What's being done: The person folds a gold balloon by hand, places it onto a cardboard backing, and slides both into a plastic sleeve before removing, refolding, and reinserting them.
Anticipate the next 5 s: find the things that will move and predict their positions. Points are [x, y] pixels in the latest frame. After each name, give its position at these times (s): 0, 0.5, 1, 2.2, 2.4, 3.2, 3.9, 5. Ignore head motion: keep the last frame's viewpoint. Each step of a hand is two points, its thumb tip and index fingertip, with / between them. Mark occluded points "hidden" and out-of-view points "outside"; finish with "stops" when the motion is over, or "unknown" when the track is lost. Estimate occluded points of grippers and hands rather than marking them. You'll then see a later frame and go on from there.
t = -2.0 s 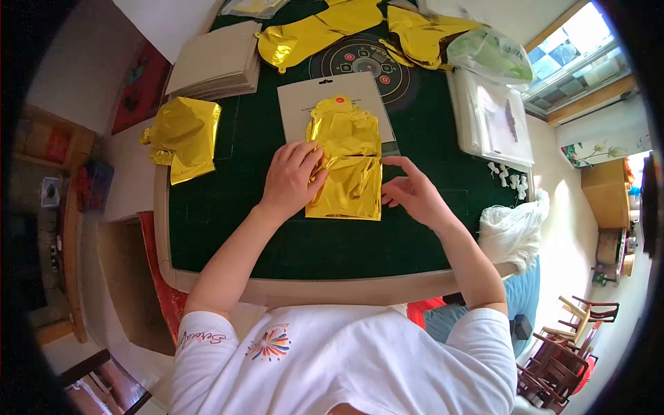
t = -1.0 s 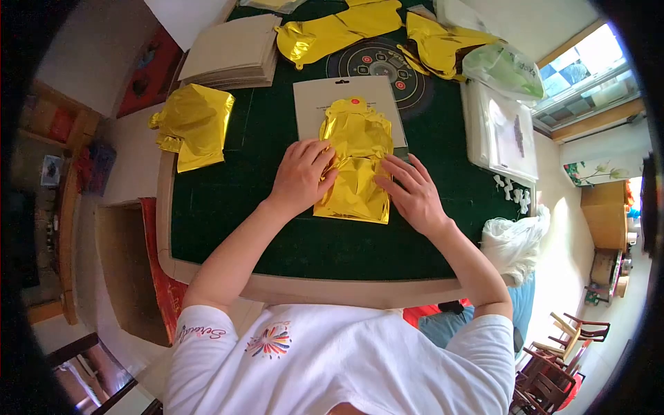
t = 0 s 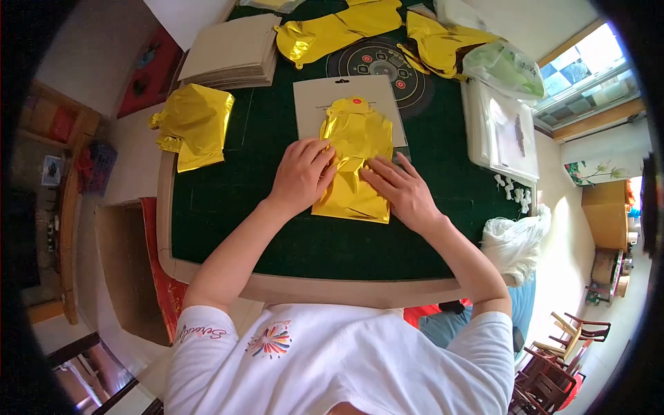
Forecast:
folded gold foil balloon: [354, 162] [355, 132] [354, 188] [351, 184] [351, 185] [355, 185] stops
left hand: [331, 168]/[330, 152] [314, 149]/[320, 133] [324, 221]/[328, 214] [316, 201]/[310, 182] [314, 208]/[308, 187] [340, 211]/[340, 180] [347, 214]/[351, 178] unknown
right hand: [384, 187]/[367, 167] [385, 138]/[383, 146] [391, 208]/[389, 208] unknown

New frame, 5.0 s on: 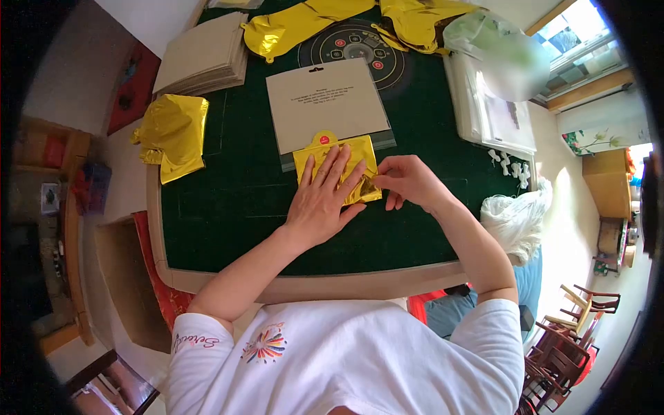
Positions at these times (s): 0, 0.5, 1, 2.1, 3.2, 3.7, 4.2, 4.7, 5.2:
right hand: [373, 179]/[375, 182] [374, 179]/[377, 170] [379, 185]/[382, 171] [382, 184]/[381, 179] [396, 199]/[377, 176] [376, 176]/[382, 158] [374, 174]/[376, 147] [375, 174]/[374, 147] [377, 172]/[378, 141]

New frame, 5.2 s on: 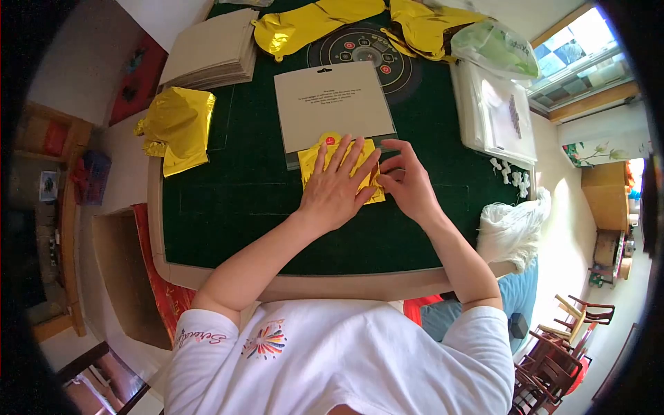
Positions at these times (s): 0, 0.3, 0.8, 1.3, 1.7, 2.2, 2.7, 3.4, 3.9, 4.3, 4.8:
folded gold foil balloon: [341, 172] [341, 172] [339, 173] [339, 175] [338, 176] [342, 177] [343, 179] [341, 209] stops
right hand: [381, 175]/[384, 145] [381, 175]/[381, 145] [402, 209]/[383, 188] [387, 206]/[370, 196] [385, 204]/[370, 196] [374, 199]/[371, 192] [366, 195]/[370, 177] [372, 209]/[360, 197] [376, 234]/[352, 217] [357, 228]/[354, 213] [355, 250]/[340, 217]

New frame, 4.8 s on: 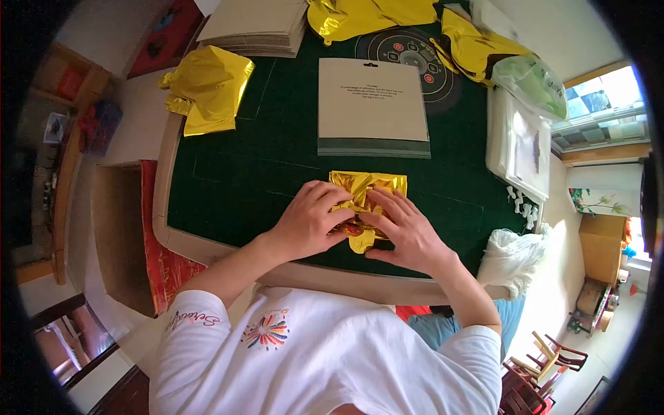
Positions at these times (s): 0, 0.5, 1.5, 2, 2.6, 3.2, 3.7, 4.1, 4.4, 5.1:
folded gold foil balloon: [367, 204] [368, 205] [367, 205] [368, 194] [380, 168] [377, 168] [395, 175] [411, 175] [397, 157] [437, 162]
left hand: [344, 234]/[350, 215] [347, 238]/[351, 216] [345, 236]/[353, 214] [348, 217]/[354, 204] [353, 155]/[359, 153] [355, 155]/[359, 151] [354, 150]/[353, 143] [350, 138]/[356, 128] [355, 130]/[357, 124] [362, 137]/[365, 126]
right hand: [371, 248]/[365, 213] [387, 247]/[382, 218] [371, 249]/[360, 222] [390, 224]/[372, 209] [406, 166]/[398, 147] [397, 167]/[389, 159] [414, 172]/[410, 167] [427, 169]/[425, 174] [416, 151]/[413, 155] [456, 161]/[452, 162]

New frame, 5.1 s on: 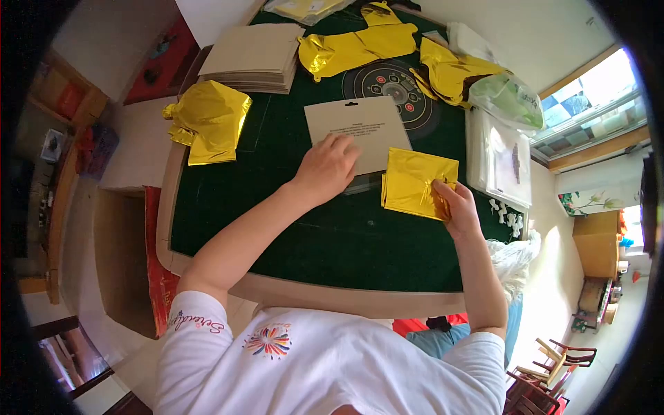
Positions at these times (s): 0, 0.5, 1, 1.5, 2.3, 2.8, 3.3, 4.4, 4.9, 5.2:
folded gold foil balloon: [419, 184] [415, 175] [406, 176] [402, 178] [422, 181] [428, 180] [393, 109] [422, 204] [442, 212] [446, 215]
left hand: [351, 165]/[352, 155] [380, 181]/[378, 173] [366, 172]/[374, 183] [363, 188]/[369, 193] [352, 169]/[354, 154] [351, 178]/[350, 175] [338, 181]/[340, 179] [345, 169]/[345, 163] [356, 172]/[361, 163] [358, 173]/[359, 164]
right hand: [437, 181]/[434, 182] [432, 177]/[429, 176] [424, 177]/[422, 172] [418, 183]/[417, 176] [435, 183]/[433, 178] [439, 182]/[436, 178] [404, 110]/[402, 111] [437, 199]/[434, 197] [455, 211]/[451, 207] [458, 215]/[455, 211]

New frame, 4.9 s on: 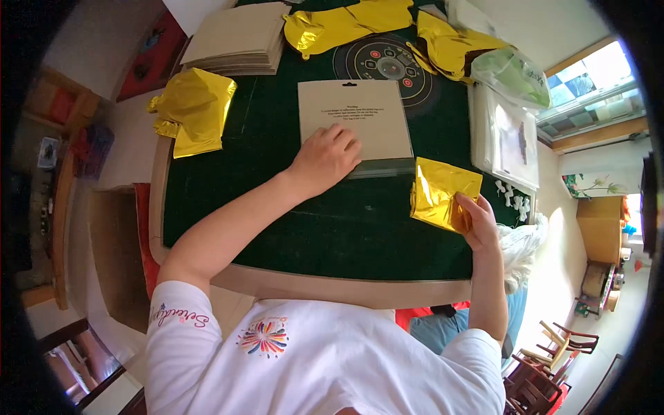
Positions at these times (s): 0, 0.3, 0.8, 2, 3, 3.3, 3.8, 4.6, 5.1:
folded gold foil balloon: [445, 195] [449, 198] [448, 199] [450, 200] [450, 200] [451, 199] [429, 199] [403, 194] [392, 189]
clear plastic sleeve with cardboard backing: [355, 127] [356, 125] [356, 125] [364, 127] [362, 133] [362, 132] [357, 137] [368, 146] [367, 144]
left hand: [350, 154]/[356, 144] [353, 154]/[354, 144] [359, 147]/[359, 139] [389, 152]/[385, 150] [404, 157]/[405, 142] [396, 156]/[410, 144] [359, 150]/[365, 145] [390, 161]/[389, 150] [385, 162]/[385, 156]
right hand: [459, 194]/[455, 189] [463, 198]/[459, 193] [461, 200]/[459, 196] [463, 204]/[460, 197] [463, 203]/[459, 198] [464, 204]/[462, 198] [446, 197]/[444, 192] [424, 173]/[413, 176] [411, 170]/[410, 167]

